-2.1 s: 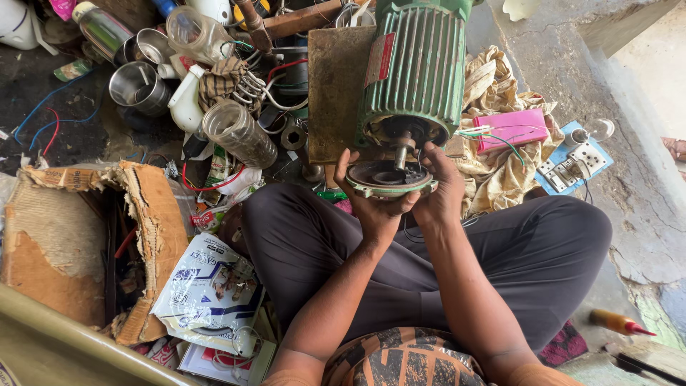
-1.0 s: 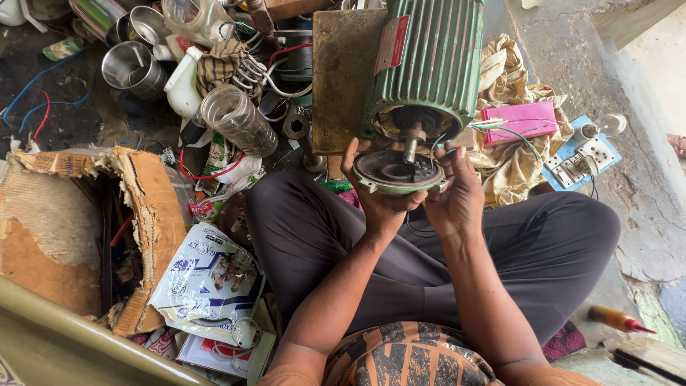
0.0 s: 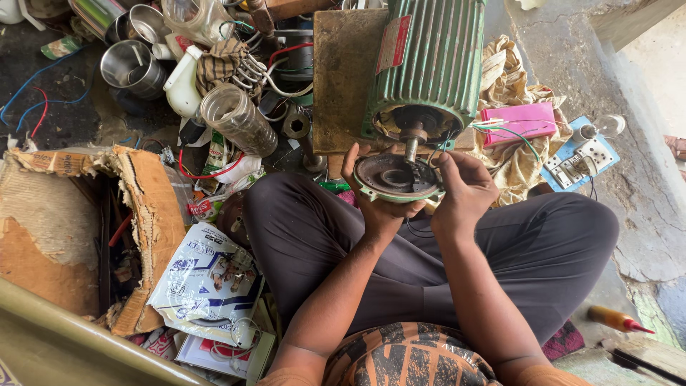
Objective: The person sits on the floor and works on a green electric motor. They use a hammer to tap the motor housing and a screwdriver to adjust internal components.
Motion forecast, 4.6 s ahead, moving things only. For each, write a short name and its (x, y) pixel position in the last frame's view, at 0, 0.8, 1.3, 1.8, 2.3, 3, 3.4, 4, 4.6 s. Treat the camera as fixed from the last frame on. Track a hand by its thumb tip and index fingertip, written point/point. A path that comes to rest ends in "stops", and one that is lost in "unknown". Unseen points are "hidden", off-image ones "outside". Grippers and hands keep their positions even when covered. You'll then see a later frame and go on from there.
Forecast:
left hand: (426, 200)/(355, 145) (414, 207)/(350, 146) (416, 204)/(347, 147) (420, 201)/(348, 148) (426, 198)/(380, 146) (423, 209)/(353, 152) stops
right hand: (445, 155)/(449, 153) (440, 146)/(436, 151) (444, 144)/(442, 144) (447, 139)/(443, 147) (443, 145)/(446, 151) (438, 145)/(451, 139) (451, 138)/(459, 148) (438, 146)/(451, 143) (443, 148)/(442, 147)

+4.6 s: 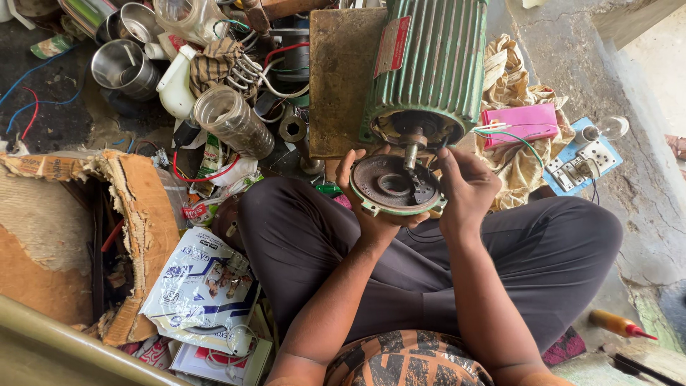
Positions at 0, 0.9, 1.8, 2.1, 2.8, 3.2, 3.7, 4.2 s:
left hand: (430, 220)/(352, 155) (420, 206)/(345, 152) (419, 204)/(345, 150) (427, 215)/(353, 154) (429, 215)/(348, 156) (425, 212)/(344, 154) (427, 221)/(347, 158) (432, 223)/(351, 160)
right hand: (444, 152)/(443, 151) (437, 147)/(445, 151) (443, 145)/(453, 153) (447, 152)/(451, 150) (438, 149)/(450, 143) (443, 147)/(450, 144) (458, 161)/(443, 144) (450, 160)/(437, 153)

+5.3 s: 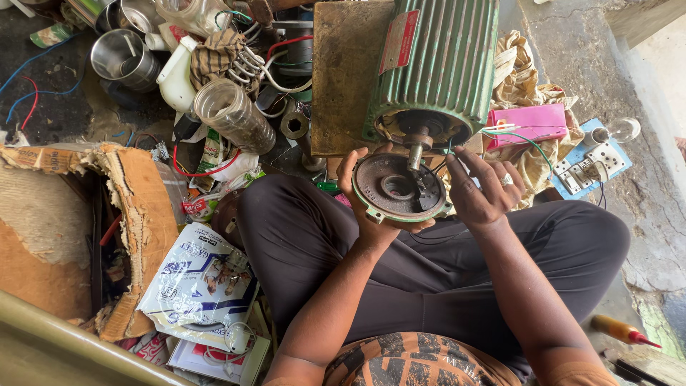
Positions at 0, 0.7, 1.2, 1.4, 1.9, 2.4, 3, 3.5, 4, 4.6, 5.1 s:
right hand: (455, 161)/(447, 154) (458, 159)/(457, 151) (459, 159)/(456, 147) (459, 161)/(453, 146) (455, 151)/(456, 159) (454, 146)/(466, 155) (458, 145)/(475, 161) (459, 151)/(472, 158) (460, 152)/(461, 152) (460, 149)/(461, 149) (457, 140)/(456, 140)

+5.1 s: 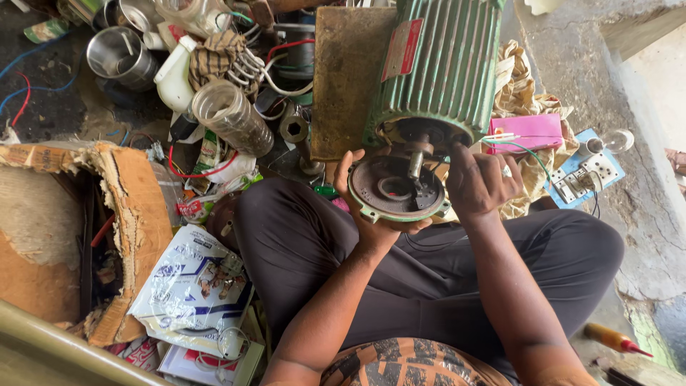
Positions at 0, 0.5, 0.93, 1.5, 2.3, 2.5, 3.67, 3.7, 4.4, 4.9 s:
right hand: (459, 146)/(458, 146) (458, 152)/(460, 154) (461, 153)/(461, 152) (454, 154)/(460, 148) (454, 158)/(463, 162) (460, 155)/(460, 149) (453, 151)/(456, 152) (454, 151)/(457, 151) (454, 159)/(460, 160) (456, 160)/(444, 162)

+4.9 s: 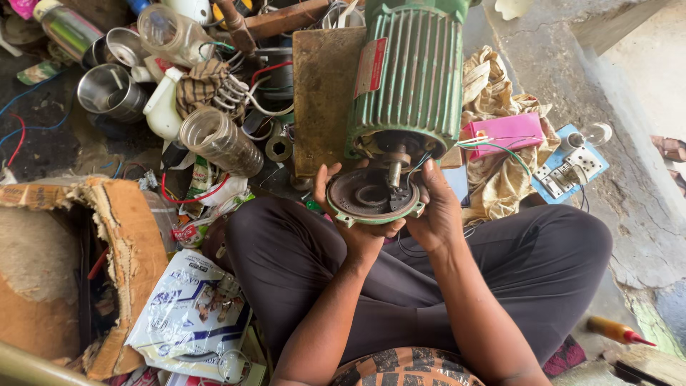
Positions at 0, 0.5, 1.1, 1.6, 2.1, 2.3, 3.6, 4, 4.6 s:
round green motor end cover: (373, 196) (374, 197) (374, 195) (370, 196) (371, 196) (373, 197) (376, 191) (382, 195) (387, 194)
left hand: (406, 224)/(326, 168) (409, 225)/(323, 169) (407, 225)/(325, 168) (403, 225)/(322, 171) (403, 227)/(325, 170) (404, 226)/(324, 170) (406, 221)/(323, 165) (407, 221)/(325, 161) (421, 224)/(333, 150)
right hand: (433, 165)/(423, 168) (428, 155)/(432, 168) (429, 162)/(429, 161) (437, 166)/(419, 156) (439, 160)/(426, 153) (440, 161)/(426, 154) (430, 168)/(419, 157) (431, 165)/(423, 154) (448, 180)/(419, 161)

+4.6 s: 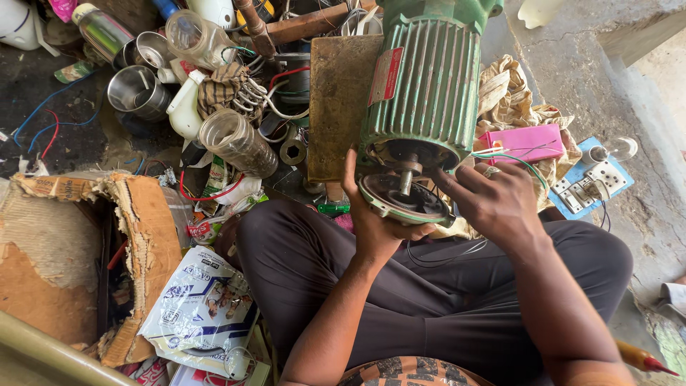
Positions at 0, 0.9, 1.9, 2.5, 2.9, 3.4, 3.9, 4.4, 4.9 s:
round green motor end cover: (403, 199) (406, 195) (399, 186) (403, 182) (403, 181) (409, 187) (409, 184) (401, 176) (404, 169)
left hand: (435, 231)/(351, 153) (430, 219)/(349, 159) (413, 198)/(350, 147) (416, 199)/(348, 142) (413, 194)/(343, 148) (428, 207)/(342, 158) (425, 209)/(346, 145) (409, 187)/(343, 147) (412, 180)/(345, 134)
right hand: (465, 189)/(437, 168) (454, 189)/(438, 166) (436, 210)/(443, 178) (429, 201)/(447, 186) (430, 202)/(447, 182) (443, 207)/(456, 189) (443, 204)/(455, 185) (430, 195)/(481, 166) (459, 170)/(476, 155)

